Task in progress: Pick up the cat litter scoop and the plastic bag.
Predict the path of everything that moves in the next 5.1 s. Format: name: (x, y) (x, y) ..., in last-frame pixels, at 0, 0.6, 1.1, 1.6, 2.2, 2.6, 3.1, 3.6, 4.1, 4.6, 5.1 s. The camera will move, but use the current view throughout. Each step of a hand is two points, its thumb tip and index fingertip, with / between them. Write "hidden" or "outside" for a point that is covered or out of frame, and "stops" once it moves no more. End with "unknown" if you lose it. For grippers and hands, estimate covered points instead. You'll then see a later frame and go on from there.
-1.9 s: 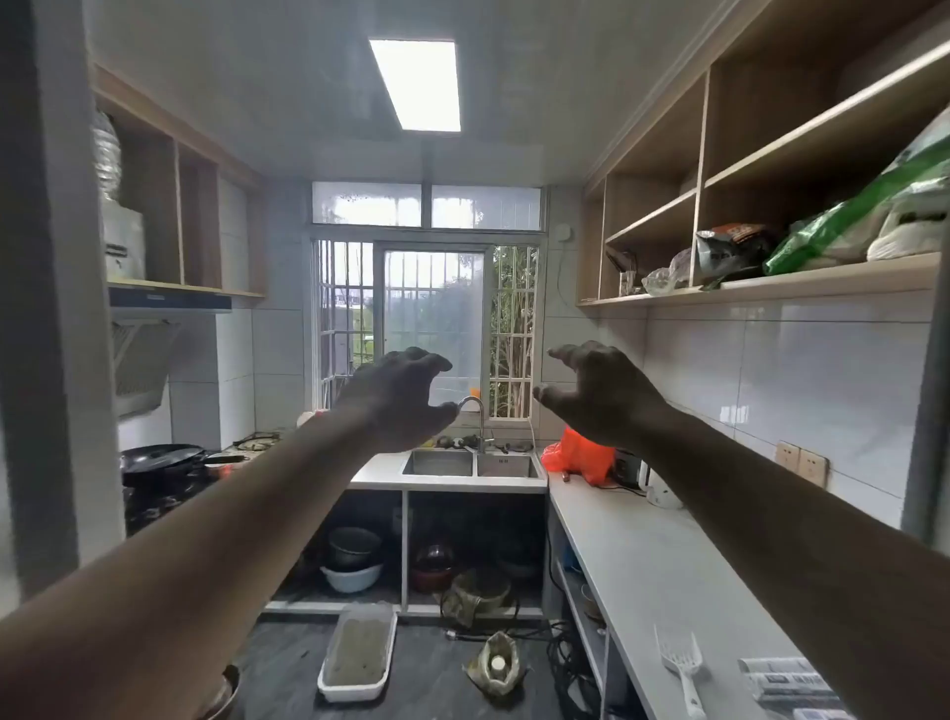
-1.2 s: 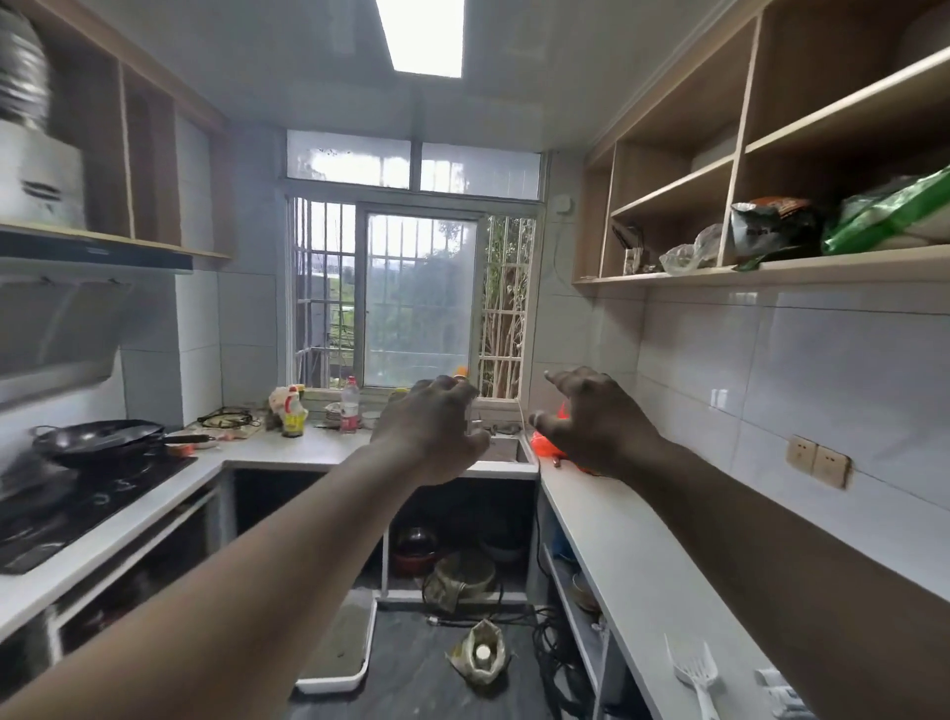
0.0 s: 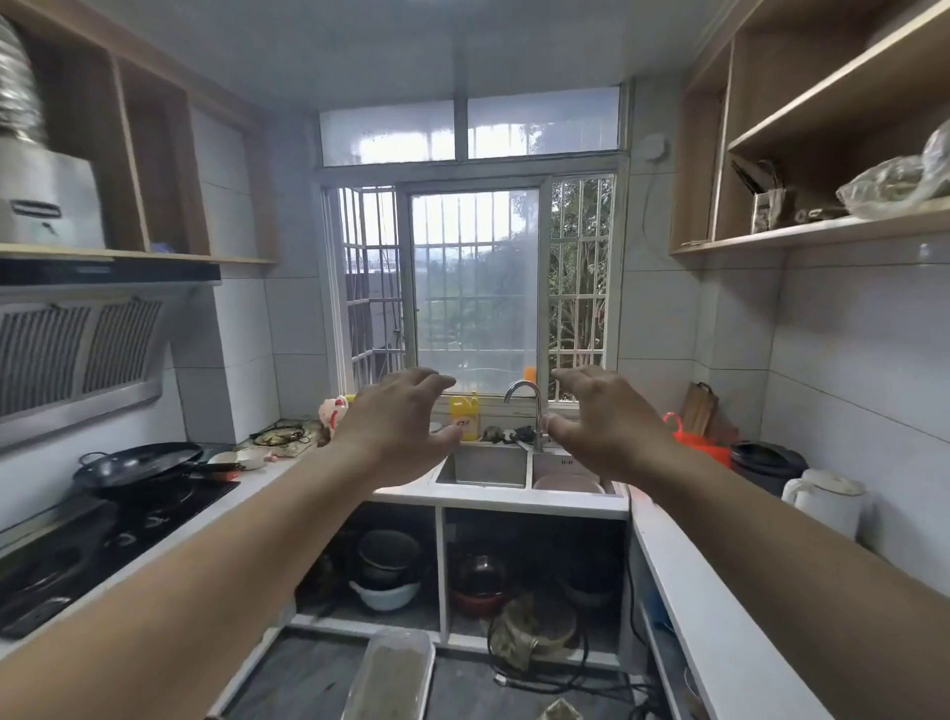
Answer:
left hand: (465, 423)/(456, 371) (486, 412)/(492, 374) (650, 440)/(662, 401) (833, 526)/(851, 486) (881, 654)/(936, 630) outside outside outside outside outside outside
right hand: (544, 414)/(554, 366) (517, 409)/(535, 376) (685, 442)/(707, 416) (879, 541)/(919, 536) outside outside outside outside outside outside outside

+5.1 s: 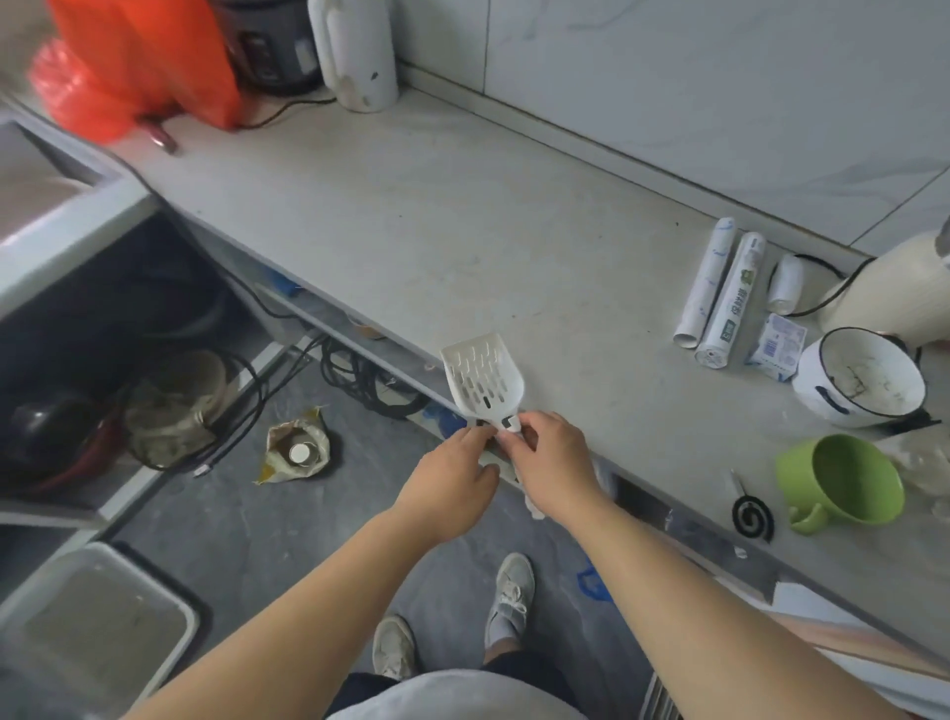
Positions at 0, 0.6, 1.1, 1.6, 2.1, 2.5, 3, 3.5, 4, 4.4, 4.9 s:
white slotted litter scoop: (502, 413) (379, 502) (388, 517) (467, 506) (465, 544) (460, 537) (410, 530) (184, 686) outside outside outside
clear plastic bag: (586, 477) (586, 477) (586, 477) (580, 467) (584, 464) (572, 470) (484, 532) (303, 586) outside outside (27, 669)
left hand: (491, 462)/(503, 430) (388, 556)/(391, 522) (394, 560)/(399, 535) (478, 537)/(477, 521) (477, 569)/(474, 558) (476, 560)/(470, 550) (437, 551)/(428, 542) (230, 690)/(223, 677) outside outside outside
right hand: (504, 430)/(510, 438) (371, 533)/(375, 519) (436, 542)/(445, 531) (570, 512)/(571, 496) (571, 510)/(586, 492) (580, 496)/(590, 485) (503, 533)/(504, 526) (308, 594)/(301, 548) outside outside outside/(6, 643)

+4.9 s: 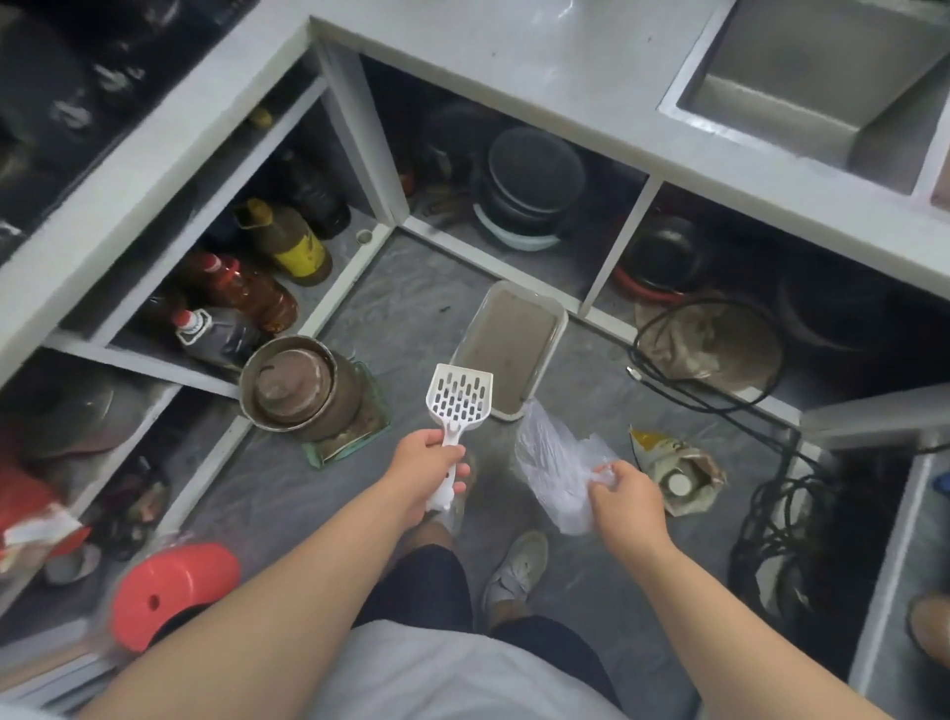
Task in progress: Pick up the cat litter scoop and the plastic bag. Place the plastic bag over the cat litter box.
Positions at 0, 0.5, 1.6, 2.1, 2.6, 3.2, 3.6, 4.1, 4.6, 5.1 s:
white slotted litter scoop: (453, 428) (482, 386) (484, 393) stops
clear plastic bag: (561, 468) (549, 413) (532, 412) (533, 390) (544, 403) (472, 604) (278, 514) (310, 548) (499, 696) (529, 678)
left hand: (458, 453)/(458, 443) (481, 400)/(486, 396) (486, 390)/(481, 392) (503, 381)/(501, 388) (515, 384)/(513, 392) (486, 455)/(484, 469) (389, 563)/(399, 530) (328, 506)/(324, 462) (467, 571)/(477, 572) (423, 566)/(429, 573)
right hand: (603, 486)/(595, 471) (574, 428)/(572, 428) (545, 429)/(542, 425) (549, 413)/(547, 409) (569, 437)/(571, 427) (529, 411)/(525, 437) (427, 469)/(417, 477) (442, 476)/(459, 482) (576, 618)/(578, 634) (652, 569)/(631, 584)

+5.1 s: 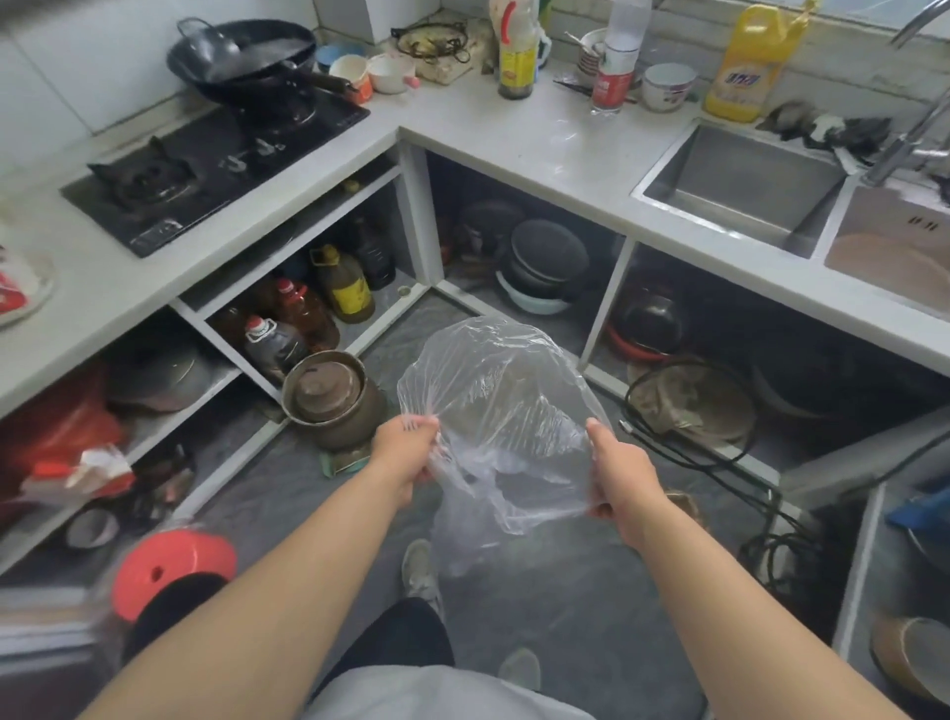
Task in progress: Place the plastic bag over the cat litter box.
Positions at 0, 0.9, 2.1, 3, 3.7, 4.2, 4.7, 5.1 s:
clear plastic bag: (500, 435) (458, 401) (423, 475) (428, 448) (451, 468) (445, 466) (438, 468) (430, 482)
left hand: (435, 426)/(438, 428) (440, 375)/(400, 339) (399, 452)/(398, 461) (402, 430)/(398, 433) (434, 438)/(434, 435) (421, 452)/(418, 429) (447, 487)/(450, 462) (446, 487)/(439, 479)
right hand: (591, 419)/(581, 451) (478, 363)/(490, 391) (469, 467)/(468, 468) (476, 445)/(471, 439) (485, 446)/(486, 451) (479, 446)/(481, 449) (479, 450)/(481, 452) (451, 470)/(448, 463)

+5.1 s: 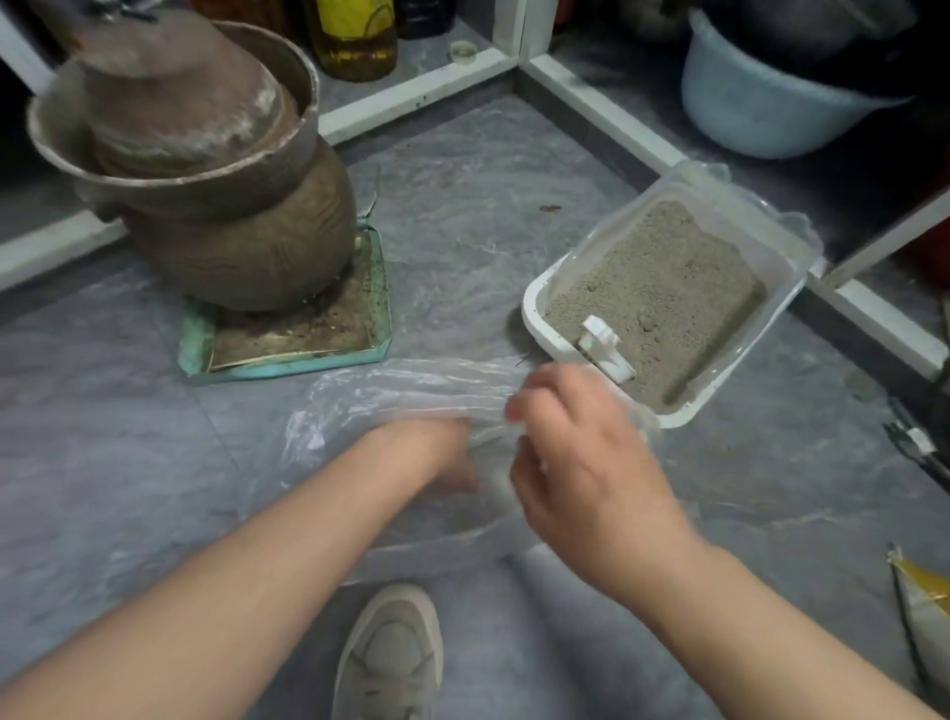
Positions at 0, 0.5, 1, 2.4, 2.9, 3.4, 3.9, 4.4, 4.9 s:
clear plastic bag: (438, 463) (440, 473) (451, 449) (443, 443) (453, 458) (443, 467) (446, 469) (461, 475) (464, 443)
left hand: (480, 485)/(459, 454) (447, 446)/(406, 435) (459, 514)/(471, 486) (443, 494)/(467, 427) (460, 456)/(466, 460) (464, 481)/(465, 398) (466, 492)/(468, 391) (461, 453)/(473, 409) (462, 489)/(460, 396)
right hand: (537, 447)/(526, 418) (517, 515)/(519, 449) (506, 360)/(498, 375) (508, 388)/(511, 377) (515, 401)/(522, 395) (478, 457)/(485, 435) (525, 389)/(507, 414) (501, 450)/(504, 436) (472, 474)/(506, 426)

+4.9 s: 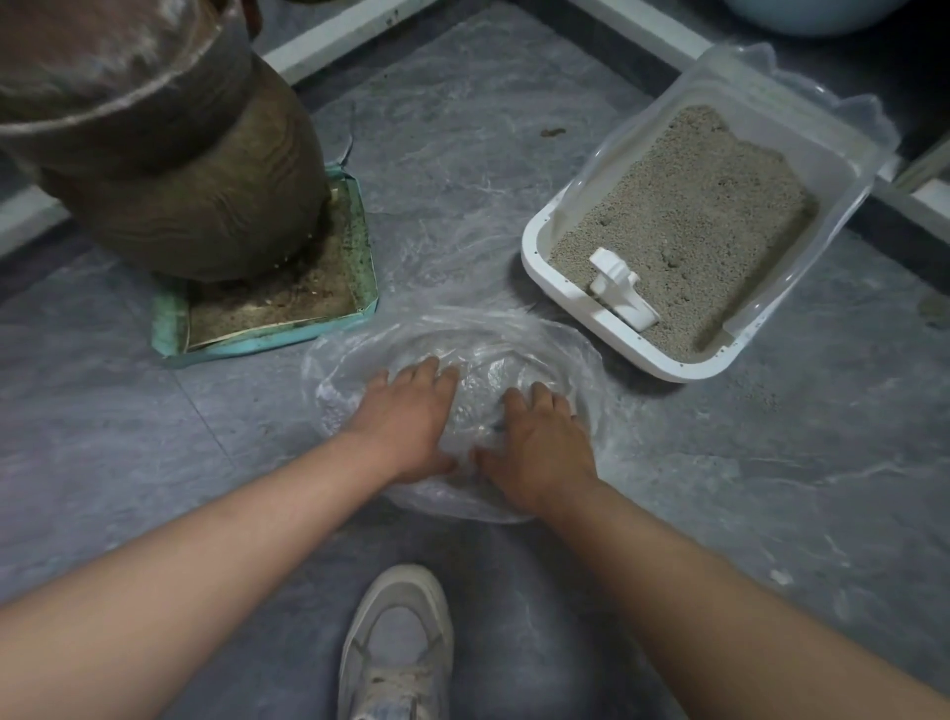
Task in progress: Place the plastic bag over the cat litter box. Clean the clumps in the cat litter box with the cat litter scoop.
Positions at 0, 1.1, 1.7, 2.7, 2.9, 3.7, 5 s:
white slotted litter scoop: (620, 288) (620, 288) (604, 276) (632, 293) (649, 278) (714, 215) (694, 276)
clear plastic bag: (463, 411) (535, 436) (461, 391) (452, 364) stops
left hand: (463, 462)/(455, 359) (542, 412)/(522, 324) (515, 424)/(495, 346) (516, 412)/(507, 328) stops
right hand: (473, 445)/(510, 388) (695, 333)/(659, 353) (609, 236)/(591, 250) (635, 290)/(627, 262) (654, 269)/(642, 250) (701, 202)/(684, 189) (685, 287)/(672, 291)

